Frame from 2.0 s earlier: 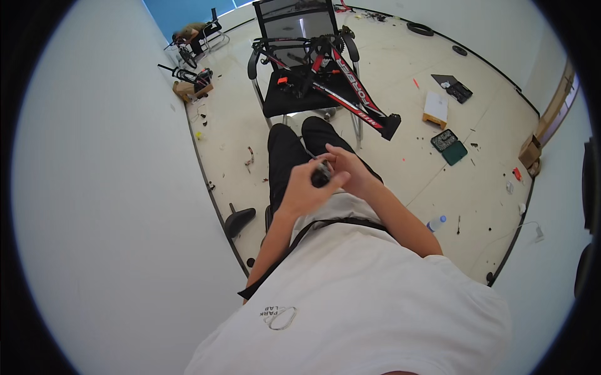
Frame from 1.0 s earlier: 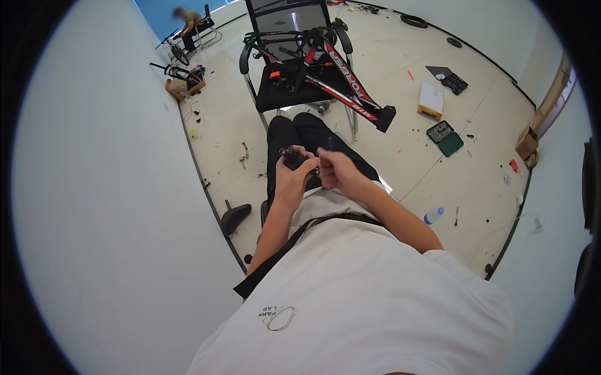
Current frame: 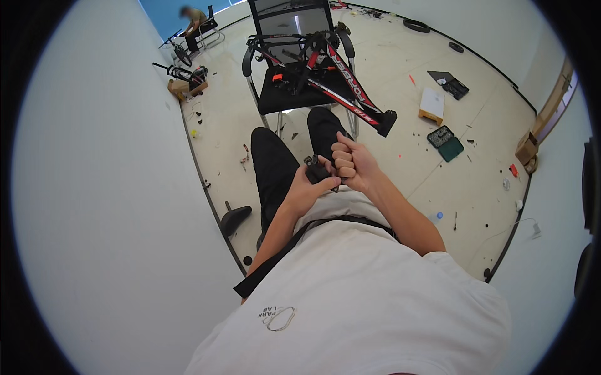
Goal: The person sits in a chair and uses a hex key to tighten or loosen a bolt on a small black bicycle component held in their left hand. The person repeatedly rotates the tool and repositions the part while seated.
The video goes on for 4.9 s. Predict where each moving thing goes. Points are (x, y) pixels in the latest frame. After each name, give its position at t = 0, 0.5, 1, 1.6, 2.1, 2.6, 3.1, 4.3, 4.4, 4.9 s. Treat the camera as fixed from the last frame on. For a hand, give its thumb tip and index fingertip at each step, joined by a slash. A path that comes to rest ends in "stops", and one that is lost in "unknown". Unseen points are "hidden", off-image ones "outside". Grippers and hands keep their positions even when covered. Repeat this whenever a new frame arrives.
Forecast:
black bicycle brake caliper: (317, 172) (331, 188) (334, 191) (322, 176) (328, 181) (336, 188) (340, 192) (324, 176) (323, 175) (319, 174)
left hand: (337, 179)/(328, 170) (335, 196)/(334, 188) (334, 198)/(332, 190) (340, 188)/(334, 183) (343, 193)/(339, 188) (346, 199)/(345, 194) (350, 201)/(348, 196) (340, 178)/(339, 177) (340, 177)/(340, 177) (334, 167)/(333, 175)
right hand: (341, 132)/(353, 152) (327, 156)/(337, 169) (324, 155)/(335, 169) (342, 132)/(347, 146) (336, 139)/(343, 152) (334, 143)/(339, 154) (325, 150)/(332, 162) (339, 129)/(347, 155) (336, 131)/(344, 156) (339, 141)/(338, 162)

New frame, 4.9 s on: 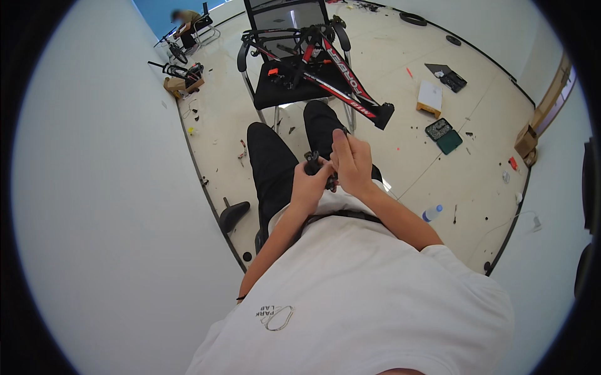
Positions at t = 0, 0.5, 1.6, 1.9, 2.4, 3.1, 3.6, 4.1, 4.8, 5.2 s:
black bicycle brake caliper: (316, 168) hidden (304, 167) (310, 168) (315, 172) (324, 185) (315, 177) (313, 169) (297, 163) (302, 160)
black L-shaped hex key: (342, 157) (320, 174) (344, 154) (347, 153) (343, 158) (337, 158) (333, 159) (340, 150) (320, 154) (327, 141)
left hand: (331, 161)/(330, 169) (333, 174)/(327, 172) (304, 170)/(321, 162) (320, 179)/(323, 163) (338, 178)/(325, 173) (345, 182)/(330, 176) (310, 151)/(316, 167) (296, 142)/(313, 159) (303, 147)/(307, 162) (309, 146)/(308, 163)
right hand: (336, 135)/(335, 156) (305, 167)/(310, 175) (345, 116)/(354, 139) (347, 115)/(357, 137) (339, 121)/(351, 143) (324, 137)/(337, 155) (329, 124)/(334, 149) (338, 107)/(343, 139) (306, 141)/(310, 159) (320, 114)/(331, 142)

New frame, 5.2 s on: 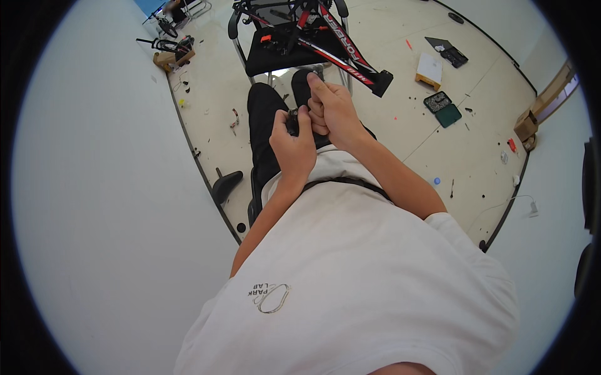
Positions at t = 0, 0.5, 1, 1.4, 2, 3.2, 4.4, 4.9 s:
black bicycle brake caliper: (294, 123) (308, 132) (295, 127) (305, 127) (319, 128) (307, 131) (303, 128) (308, 124)
black L-shaped hex key: (321, 101) (322, 102) (320, 103) (313, 128) (334, 104) (330, 113) (323, 116) (304, 140)
left hand: (302, 108)/(301, 126) (295, 105)/(311, 127) (300, 106)/(309, 124) (300, 110)/(313, 129) (329, 124)/(330, 130) (320, 122)/(315, 140) (317, 118)/(314, 142) (320, 125)/(312, 142)
right hand: (314, 73)/(326, 103) (312, 85)/(319, 113) (309, 89)/(318, 118) (297, 116)/(297, 125) (323, 80)/(330, 105) (314, 96)/(306, 123) (311, 109)/(323, 121) (292, 141)/(306, 146)

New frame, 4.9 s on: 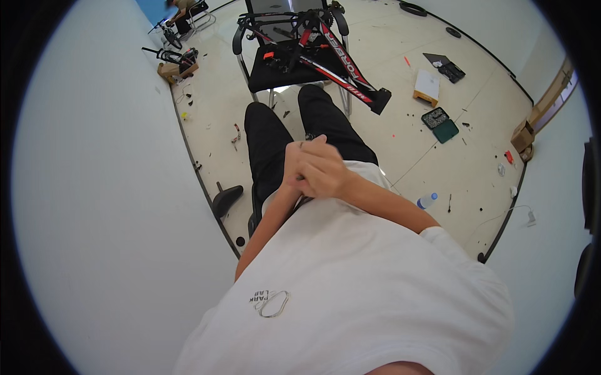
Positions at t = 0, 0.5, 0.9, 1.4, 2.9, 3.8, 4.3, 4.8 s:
black bicycle brake caliper: (309, 141) (302, 143) (294, 140) (295, 142) (303, 147) (297, 143) (297, 148) (284, 150)
black L-shaped hex key: (305, 157) (308, 140) (310, 128) (313, 131) (331, 135) (322, 131) (312, 142) (299, 157)
left hand: (320, 142)/(313, 159) (313, 132)/(312, 151) (303, 128)/(307, 150) (305, 130)/(309, 150) (318, 136)/(313, 139) (309, 132)/(300, 148) (316, 140)/(311, 142) (275, 121)/(279, 128)
right hand: (294, 157)/(307, 162) (316, 111)/(317, 134) (305, 126)/(314, 137) (310, 127)/(315, 124) (309, 124)/(313, 132) (306, 127)/(309, 129) (289, 128)/(305, 147) (300, 164)/(300, 167)

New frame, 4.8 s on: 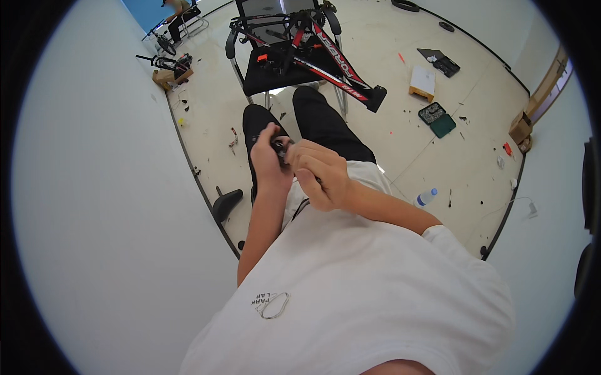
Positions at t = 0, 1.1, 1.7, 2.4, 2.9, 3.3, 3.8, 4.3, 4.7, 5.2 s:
black bicycle brake caliper: (281, 152) (262, 151) (275, 153) (282, 134) (277, 111) (274, 111) (235, 108) (261, 109) (271, 115) (282, 117)
black L-shaped hex key: (295, 158) (276, 162) (297, 142) (272, 96) (288, 82) (287, 80) (285, 151) (303, 140) (317, 132) (330, 123)
left hand: (270, 123)/(275, 130) (253, 124)/(260, 129) (272, 121)/(287, 126) (268, 123)/(282, 112) (282, 122)/(261, 85) (272, 122)/(255, 88) (232, 118)/(218, 90) (256, 124)/(246, 84) (270, 128)/(260, 85) (279, 133)/(271, 88)
right hand: (296, 166)/(297, 169) (285, 186)/(291, 181) (314, 124)/(309, 128) (260, 88)/(256, 87) (265, 65)/(257, 66) (262, 50)/(255, 47) (310, 146)/(310, 143) (314, 161)/(318, 159) (321, 136)/(319, 135) (321, 130)/(318, 122)

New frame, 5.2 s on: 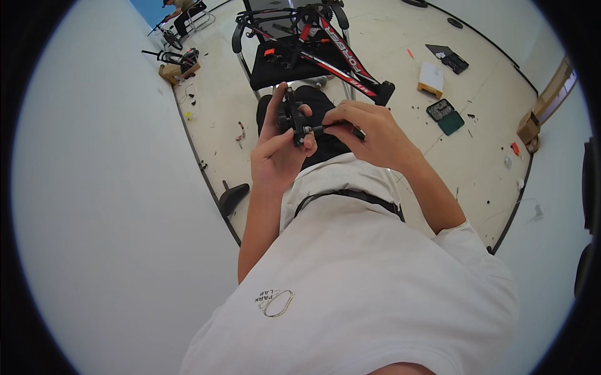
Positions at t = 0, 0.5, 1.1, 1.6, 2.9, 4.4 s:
black bicycle brake caliper: (293, 117) (302, 120) (303, 120) (306, 120) (312, 127) (310, 125)
left hand: (291, 134)/(282, 87) (301, 138)/(295, 91) (304, 135)/(296, 92) (308, 136)/(300, 94) (318, 137)/(305, 99) (313, 137)/(302, 97)
right hand: (333, 131)/(330, 123) (334, 136)/(330, 133) (332, 135)/(332, 132) (333, 137)/(337, 133) stops

